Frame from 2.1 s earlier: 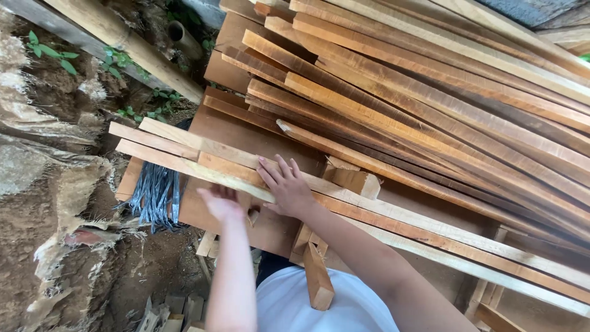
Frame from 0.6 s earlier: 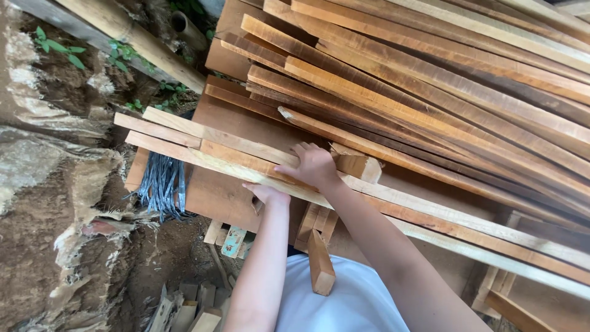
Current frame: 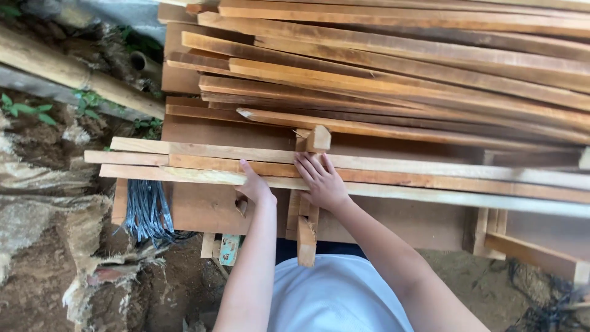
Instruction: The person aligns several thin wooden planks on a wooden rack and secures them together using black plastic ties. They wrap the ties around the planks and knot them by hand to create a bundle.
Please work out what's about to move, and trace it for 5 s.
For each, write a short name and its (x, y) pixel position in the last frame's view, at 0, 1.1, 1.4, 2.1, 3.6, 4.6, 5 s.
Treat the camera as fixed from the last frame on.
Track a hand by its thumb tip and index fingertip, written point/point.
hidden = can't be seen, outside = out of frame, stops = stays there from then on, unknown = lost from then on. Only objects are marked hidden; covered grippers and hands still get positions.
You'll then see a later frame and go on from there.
left hand: (245, 157)/(239, 178) (420, 210)/(424, 160) (406, 205)/(423, 158) (396, 195)/(417, 166) (388, 208)/(387, 205) (246, 163)/(261, 185) (233, 166)/(253, 172)
right hand: (301, 195)/(295, 160) (483, 181)/(455, 186) (477, 180)/(454, 181) (491, 168)/(455, 183) (424, 149)/(425, 144) (256, 176)/(278, 154) (237, 158)/(265, 158)

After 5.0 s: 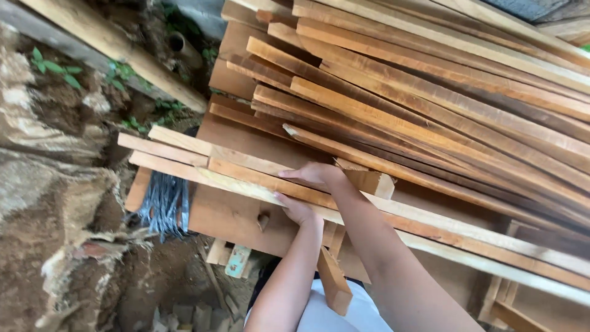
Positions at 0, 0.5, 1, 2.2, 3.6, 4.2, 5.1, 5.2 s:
black plastic tie: hidden hidden hidden (201, 192) (342, 242) (335, 241) (354, 224) (337, 234)
left hand: (278, 184)/(289, 190) (281, 182)/(282, 191) (248, 202)/(244, 201) (207, 229)/(211, 231) (270, 192)/(288, 179) (273, 187)/(290, 177) (287, 196)/(295, 194) (290, 198)/(297, 199)
right hand: (280, 176)/(300, 178) (278, 181)/(295, 174) (258, 188)/(263, 164) (200, 199)/(203, 199) (300, 166)/(304, 169) (291, 163)/(296, 163) (301, 159)/(308, 154) (312, 172)/(312, 160)

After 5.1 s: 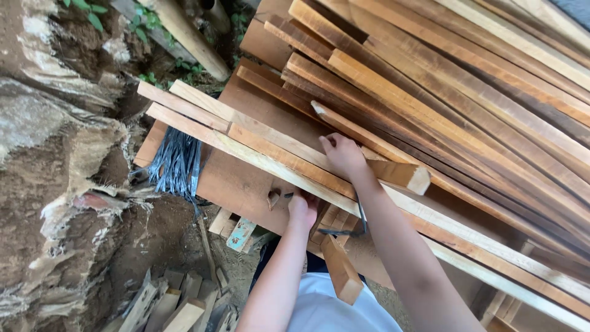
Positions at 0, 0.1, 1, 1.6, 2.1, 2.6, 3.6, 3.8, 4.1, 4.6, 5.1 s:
black plastic tie: (362, 221) (345, 228) (348, 192) (356, 176) (348, 168) (342, 152) (338, 177) (337, 181) (329, 175) (344, 164) (343, 163)
left hand: (296, 182)/(304, 181) (300, 184)/(306, 187) (326, 200)/(323, 219) (346, 166)/(342, 187) (348, 161)/(349, 175) (340, 149)/(350, 164) (350, 189)/(344, 196) (350, 192)/(343, 201) (341, 196)/(333, 203) (342, 198)/(335, 204) (352, 171)/(344, 176)
right hand: (320, 144)/(326, 141) (330, 159)/(331, 147) (361, 175)/(352, 165) (358, 166)/(352, 165) (353, 157)/(365, 142) (329, 185)/(326, 185) (357, 173)/(348, 163) (343, 178)/(339, 173) (345, 164)/(343, 162) (353, 155)/(351, 153) (348, 164)/(346, 161)

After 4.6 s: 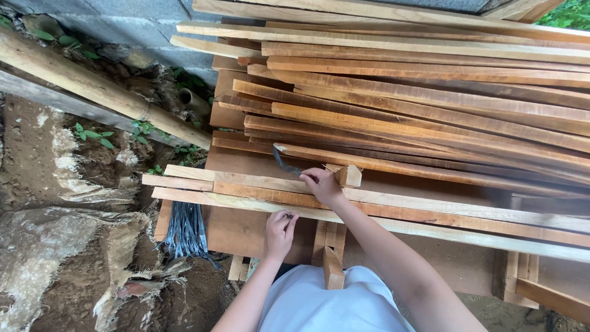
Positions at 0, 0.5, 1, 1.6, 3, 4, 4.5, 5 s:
left hand: (300, 216)/(298, 223) (301, 192)/(298, 198) (307, 180)/(303, 188) (304, 192)/(302, 193) (303, 194)/(301, 194) (308, 182)/(302, 194) (301, 189)/(302, 202) (299, 196)/(295, 214)
right hand: (302, 178)/(300, 177) (303, 186)/(301, 184) (302, 191)/(302, 191) (301, 179)/(302, 185) (310, 195)/(305, 193) (310, 170)/(307, 179) (302, 168)/(306, 170) (303, 171)/(307, 174)

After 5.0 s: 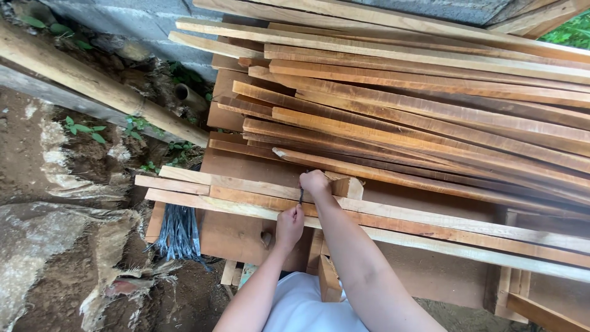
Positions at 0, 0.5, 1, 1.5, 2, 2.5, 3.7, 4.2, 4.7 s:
black plastic tie: (301, 196) (303, 195) (300, 211) (303, 197) (304, 198) (303, 198) (303, 194) (305, 195) (299, 209)
left hand: (299, 205)/(295, 223) (302, 204)/(298, 222) (300, 183)/(304, 192) (299, 212)/(301, 225) (302, 206)/(301, 223) (303, 207)/(300, 224) (301, 202)/(298, 220) (304, 202)/(301, 218) (302, 171)/(305, 181)
right hand: (304, 179)/(307, 182) (305, 176)/(313, 180) (305, 173)/(312, 178) (301, 166)/(306, 174) (306, 187)/(308, 191) (301, 189)/(304, 186) (303, 178)/(306, 182) (305, 179)/(305, 183) (307, 173)/(306, 177)

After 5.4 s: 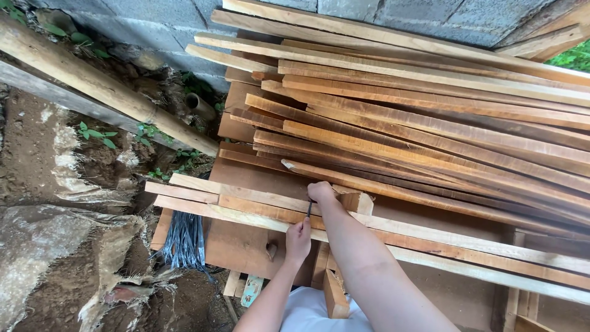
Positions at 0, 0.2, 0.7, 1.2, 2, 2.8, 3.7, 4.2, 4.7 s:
left hand: (308, 220)/(307, 239) (309, 220)/(307, 239) (310, 221)/(310, 239) (311, 222)/(310, 239) (311, 221)/(310, 239) (309, 220)/(306, 238) (309, 220)/(309, 237) (309, 220)/(310, 237) (306, 201)/(306, 206)

